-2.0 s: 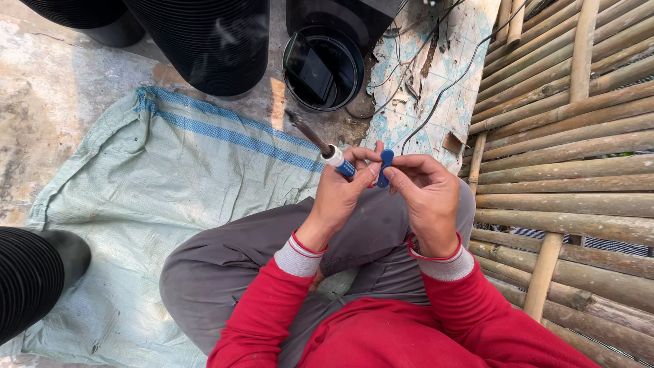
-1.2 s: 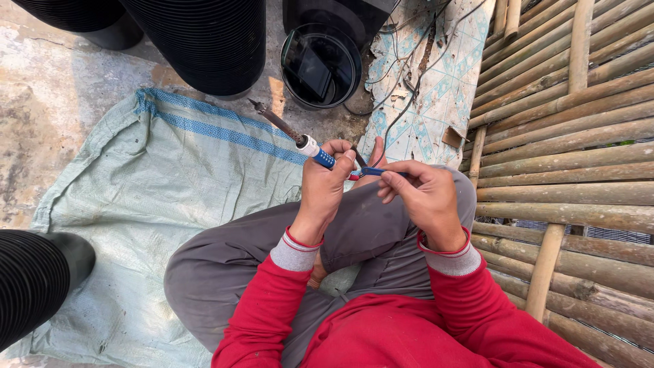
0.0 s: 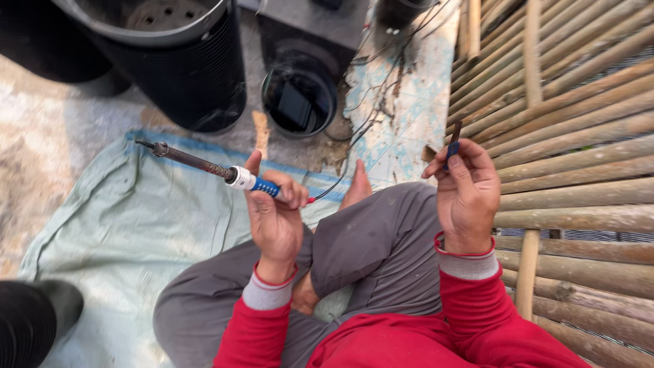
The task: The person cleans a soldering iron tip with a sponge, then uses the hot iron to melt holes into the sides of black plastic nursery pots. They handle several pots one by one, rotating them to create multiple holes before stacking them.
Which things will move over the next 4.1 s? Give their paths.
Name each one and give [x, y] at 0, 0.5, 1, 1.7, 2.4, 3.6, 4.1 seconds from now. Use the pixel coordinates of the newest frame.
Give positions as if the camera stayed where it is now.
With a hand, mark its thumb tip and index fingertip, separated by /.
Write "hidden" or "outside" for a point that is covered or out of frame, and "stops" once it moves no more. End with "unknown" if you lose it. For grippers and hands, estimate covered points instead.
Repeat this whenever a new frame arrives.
soldering iron with blue and white handle: [237, 177] [361, 117] [359, 152] [361, 156] [359, 158] [347, 159] [348, 157]
small blue-handled knife: [454, 145] [542, 64] [430, 98] [412, 107] [409, 107] [417, 103] [425, 94]
left hand: [254, 195]/[257, 156] [359, 136]/[353, 127] [358, 162]/[353, 156] [361, 166]/[357, 164] [358, 169]/[353, 163] [350, 174]/[336, 165] [351, 170]/[337, 160]
right hand: [458, 158]/[459, 142] [535, 80]/[543, 72] [434, 104]/[437, 103] [414, 110]/[425, 104] [413, 111]/[422, 106] [417, 106]/[427, 101] [424, 98]/[434, 93]

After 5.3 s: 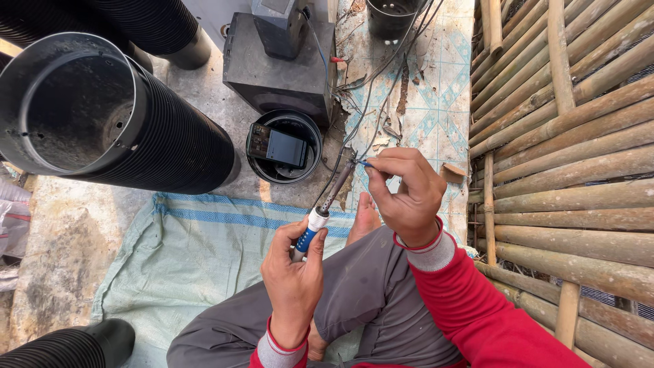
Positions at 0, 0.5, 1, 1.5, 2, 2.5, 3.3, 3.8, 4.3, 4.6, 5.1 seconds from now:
soldering iron with blue and white handle: [320, 216] [319, 219] [322, 219] [325, 216] [326, 219] [329, 223] [329, 225] [330, 227] [329, 226] [337, 233] [336, 233]
small blue-handled knife: [364, 163] [378, 149] [378, 147] [372, 162] [369, 163] [379, 158] [365, 170] [377, 155] [370, 167] [376, 150] [374, 156]
left hand: [324, 231]/[309, 224] [323, 233]/[308, 225] [325, 232]/[316, 225] [321, 229]/[322, 226] [320, 228]/[333, 228] [316, 231]/[339, 239] [312, 233]/[340, 245] [314, 234]/[341, 246] [312, 232]/[342, 239] [322, 237]/[337, 243] [320, 237]/[344, 251]
right hand: [370, 167]/[377, 161] [380, 150]/[385, 146] [380, 149]/[387, 145] [376, 165]/[382, 159] [373, 167]/[379, 162] [379, 159]/[387, 154] [370, 172]/[376, 166] [381, 157]/[388, 152] [374, 169]/[379, 164] [380, 153]/[386, 150] [378, 159]/[386, 155]

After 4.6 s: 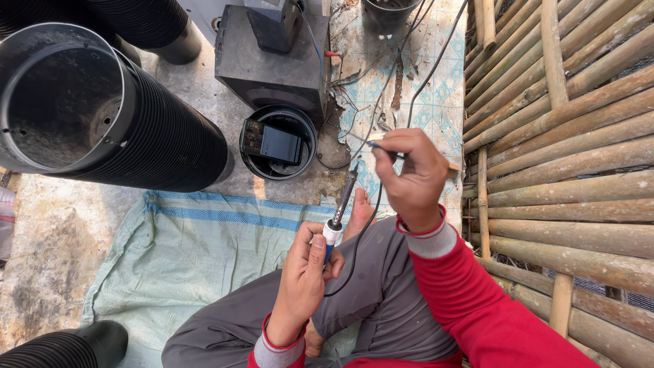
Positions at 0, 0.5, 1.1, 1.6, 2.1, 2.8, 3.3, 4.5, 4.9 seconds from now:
soldering iron with blue and white handle: [333, 229] [332, 230] [329, 230] [329, 230] [315, 226] [310, 227] [314, 230] [311, 234] [309, 232]
small blue-handled knife: [372, 145] [371, 151] [367, 163] [369, 160] [414, 130] outside outside [499, 140] [426, 144]
left hand: [318, 234]/[334, 239] [316, 233]/[341, 247] [312, 231]/[342, 249] [311, 230]/[341, 250] [299, 229]/[328, 238] [300, 233]/[320, 233] [303, 233]/[324, 235] [307, 243]/[315, 234] [309, 242]/[314, 233]
right hand: [376, 148]/[382, 145] [375, 154]/[382, 150] [372, 165]/[378, 159] [372, 162]/[379, 157] [425, 138]/[408, 137] outside outside [490, 158]/[476, 154] [438, 162]/[427, 147]

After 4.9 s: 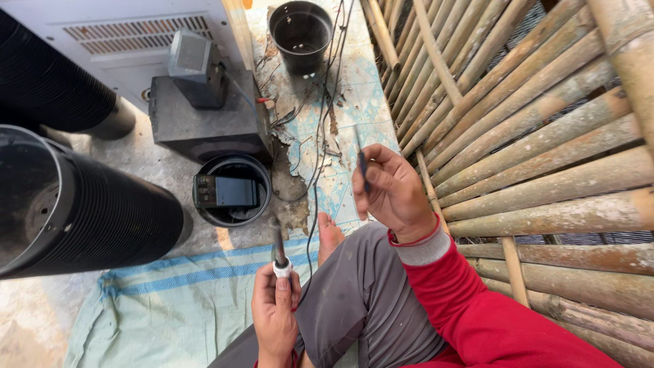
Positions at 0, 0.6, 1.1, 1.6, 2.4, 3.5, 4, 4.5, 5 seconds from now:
soldering iron with blue and white handle: [282, 267] [252, 231] [250, 231] [301, 255] [316, 259] [308, 259] [307, 260] [313, 261] [314, 264]
small blue-handled knife: [362, 157] [316, 222] [317, 216] [351, 181] [343, 200] [350, 190] [344, 192] [338, 200] [343, 190]
left hand: [284, 276]/[287, 267] [309, 229]/[280, 233] [303, 230]/[277, 237] [304, 261]/[310, 251] [320, 268]/[321, 257] [314, 267]/[302, 250] [314, 267]/[302, 252] [313, 272]/[315, 265] [308, 271]/[322, 269]
right hand: [377, 170]/[364, 160] [332, 229]/[327, 217] [336, 221]/[331, 211] [357, 185]/[355, 177] [348, 197]/[351, 191] [355, 192]/[358, 186] [347, 195]/[351, 188] [341, 200]/[347, 194] [348, 195]/[351, 188]

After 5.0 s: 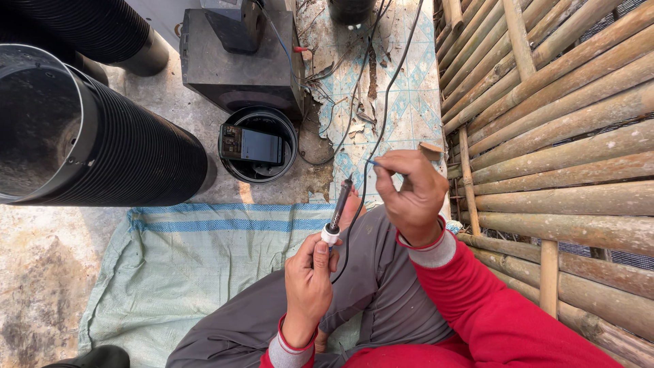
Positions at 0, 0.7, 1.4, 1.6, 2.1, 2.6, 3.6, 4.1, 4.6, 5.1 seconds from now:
small blue-handled knife: [374, 163] [366, 177] [367, 180] [363, 183] [368, 178] [384, 173] [365, 179] [376, 177] [387, 155] [377, 165]
left hand: [324, 240]/[338, 240] [326, 245]/[330, 233] [328, 245]/[335, 244] [328, 246]/[337, 246] [328, 245]/[342, 247] [325, 242]/[331, 234] [333, 248]/[325, 235] [325, 245]/[320, 234] [330, 248]/[319, 238] [321, 245]/[312, 236]
right hand: [378, 168]/[384, 162] [372, 180]/[379, 171] [372, 180]/[378, 174] [371, 180]/[376, 174] [373, 176]/[380, 170] [387, 175]/[394, 168] [373, 179]/[380, 174] [380, 179]/[387, 170] [387, 160]/[392, 155] [381, 170]/[386, 162]

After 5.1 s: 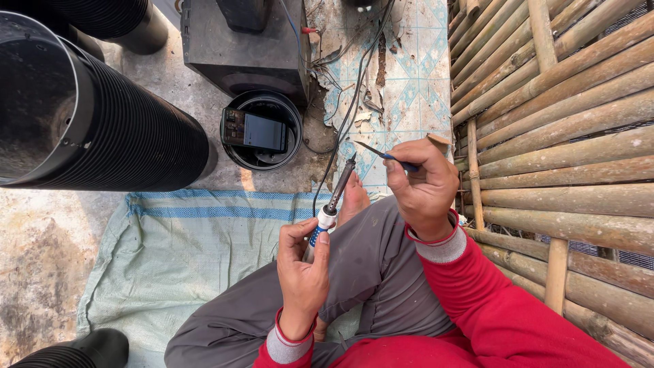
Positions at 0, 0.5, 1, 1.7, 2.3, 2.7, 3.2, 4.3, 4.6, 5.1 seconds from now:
small blue-handled knife: [386, 156] [373, 164] [371, 167] [371, 168] [370, 167] [372, 166] [379, 160] [387, 159] [383, 159] [373, 169]
left hand: [324, 236]/[315, 226] [330, 236]/[320, 228] [330, 230]/[316, 222] [330, 230]/[314, 223] [327, 230]/[311, 227] [331, 233]/[315, 223] [333, 236]/[320, 223] [331, 237]/[326, 223] stops
right hand: [390, 161]/[396, 153] [377, 166]/[383, 159] [376, 168]/[383, 163] [375, 169]/[381, 163] [377, 167]/[384, 160] [379, 168]/[386, 162] [383, 162]/[390, 155] [386, 163]/[394, 158] [387, 163]/[392, 157] [380, 170]/[388, 165]

